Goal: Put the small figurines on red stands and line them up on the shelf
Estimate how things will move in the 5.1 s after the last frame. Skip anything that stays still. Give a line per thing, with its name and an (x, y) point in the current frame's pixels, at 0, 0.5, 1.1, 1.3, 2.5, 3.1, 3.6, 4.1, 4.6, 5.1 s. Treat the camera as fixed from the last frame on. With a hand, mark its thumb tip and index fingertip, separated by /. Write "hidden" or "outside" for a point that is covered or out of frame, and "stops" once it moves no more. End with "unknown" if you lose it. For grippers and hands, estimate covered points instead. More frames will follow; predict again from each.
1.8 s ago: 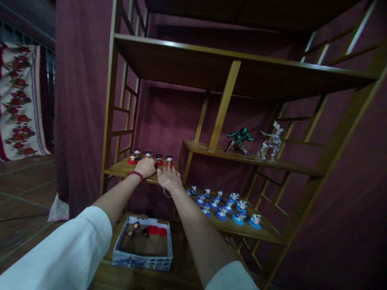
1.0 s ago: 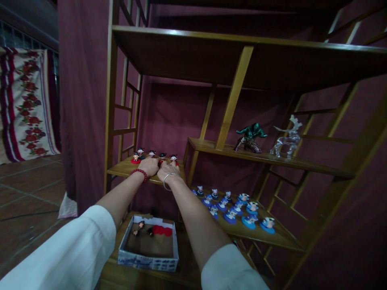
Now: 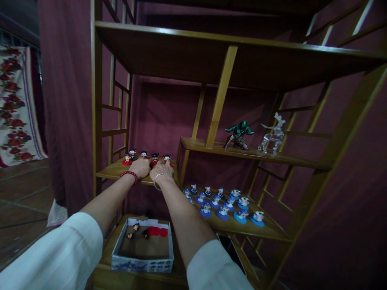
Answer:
left hand: (148, 166)/(151, 165) (147, 165)/(150, 165) (144, 174)/(148, 173) (141, 175)/(147, 174) (132, 164)/(130, 166) (131, 166)/(133, 164) (129, 166)/(129, 167) stops
right hand: (155, 170)/(158, 166) (158, 169)/(157, 166) (156, 171)/(152, 169) (155, 171)/(151, 169) (154, 170)/(149, 169) (154, 170)/(149, 168) (138, 166)/(134, 159) (133, 163)/(132, 155) (132, 161)/(131, 155) (132, 163)/(130, 158)

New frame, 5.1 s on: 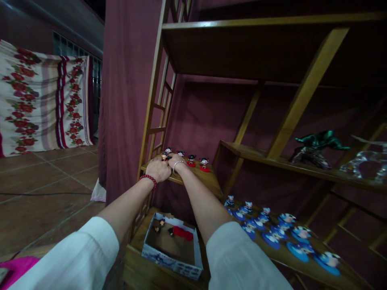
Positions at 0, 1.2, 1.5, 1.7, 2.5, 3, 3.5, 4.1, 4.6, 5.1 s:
right hand: (170, 162)/(167, 157) (172, 166)/(176, 166) (172, 166)/(175, 166) (172, 166)/(175, 166) (173, 166)/(177, 165) (172, 166)/(177, 165) (172, 164)/(172, 161) (173, 165)/(169, 162) (174, 164)/(171, 163) (174, 165)/(173, 164)

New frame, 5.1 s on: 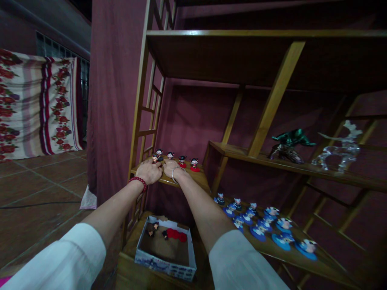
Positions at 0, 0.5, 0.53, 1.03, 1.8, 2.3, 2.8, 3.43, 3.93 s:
right hand: (165, 166)/(164, 165) (165, 167)/(164, 167) (165, 167)/(163, 168) (165, 167)/(163, 167) (168, 173)/(165, 167) (171, 174)/(168, 173) (172, 175)/(169, 174) (177, 195)/(168, 187) (177, 244)/(171, 240)

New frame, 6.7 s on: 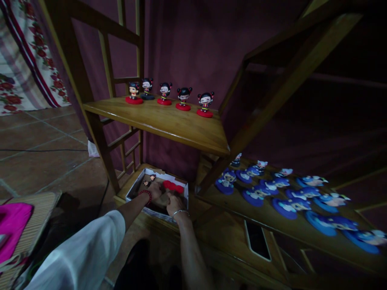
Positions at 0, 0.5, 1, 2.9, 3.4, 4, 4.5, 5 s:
small black-haired figurine in red: hidden (162, 189) (166, 194) (174, 197) (175, 196) (174, 199) (170, 204) (164, 220)
round red stand: (167, 184) (167, 184) (167, 184) (167, 184) (170, 187) (165, 193) (158, 199) (150, 205)
right hand: (169, 203)/(165, 195) (171, 199)/(169, 189) (170, 196)/(171, 185) (176, 199)/(171, 194) (175, 197)/(170, 192) (173, 202)/(172, 193) (163, 214)/(164, 198) (143, 247)/(155, 212)

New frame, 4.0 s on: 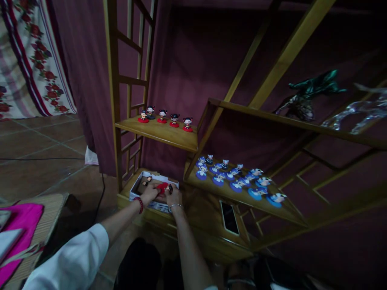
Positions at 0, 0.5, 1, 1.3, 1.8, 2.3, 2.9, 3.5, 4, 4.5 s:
small black-haired figurine in red: (169, 189) (167, 189) (165, 189) (163, 191) (165, 192) (167, 194) (165, 192) (161, 191) (155, 190) (150, 184)
round red stand: (161, 188) (155, 192) (148, 195) (146, 197) (150, 199) (152, 203) (151, 201) (149, 199) (146, 199) (141, 193)
left hand: (163, 191)/(166, 188) (156, 195)/(159, 188) (149, 198)/(154, 185) (147, 199)/(153, 183) (150, 203)/(156, 185) (153, 204)/(158, 186) (152, 202)/(157, 187) (150, 198)/(155, 188) (146, 195)/(152, 192) (141, 191)/(148, 187)
right hand: (169, 190)/(168, 185) (164, 192)/(164, 184) (159, 193)/(162, 183) (158, 194)/(162, 181) (162, 198)/(165, 181) (165, 200)/(168, 182) (162, 200)/(164, 182) (157, 198)/(155, 181) (154, 194)/(148, 180) (148, 190)/(145, 177)

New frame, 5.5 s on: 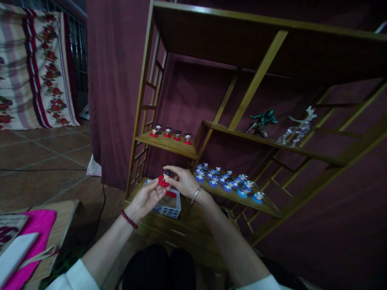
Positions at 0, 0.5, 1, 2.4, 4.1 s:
small black-haired figurine in red: (166, 176) (165, 173) (169, 170) (170, 139) hidden
round red stand: (163, 181) (162, 178) (166, 175) (168, 144) hidden
left hand: (160, 181)/(164, 178) (158, 179)/(163, 178) (163, 175)/(166, 175) (163, 148)/(165, 143) (169, 145)/(165, 140)
right hand: (167, 179)/(163, 169) (165, 183)/(164, 168) (167, 179)/(166, 169) (166, 146)/(168, 141) unknown

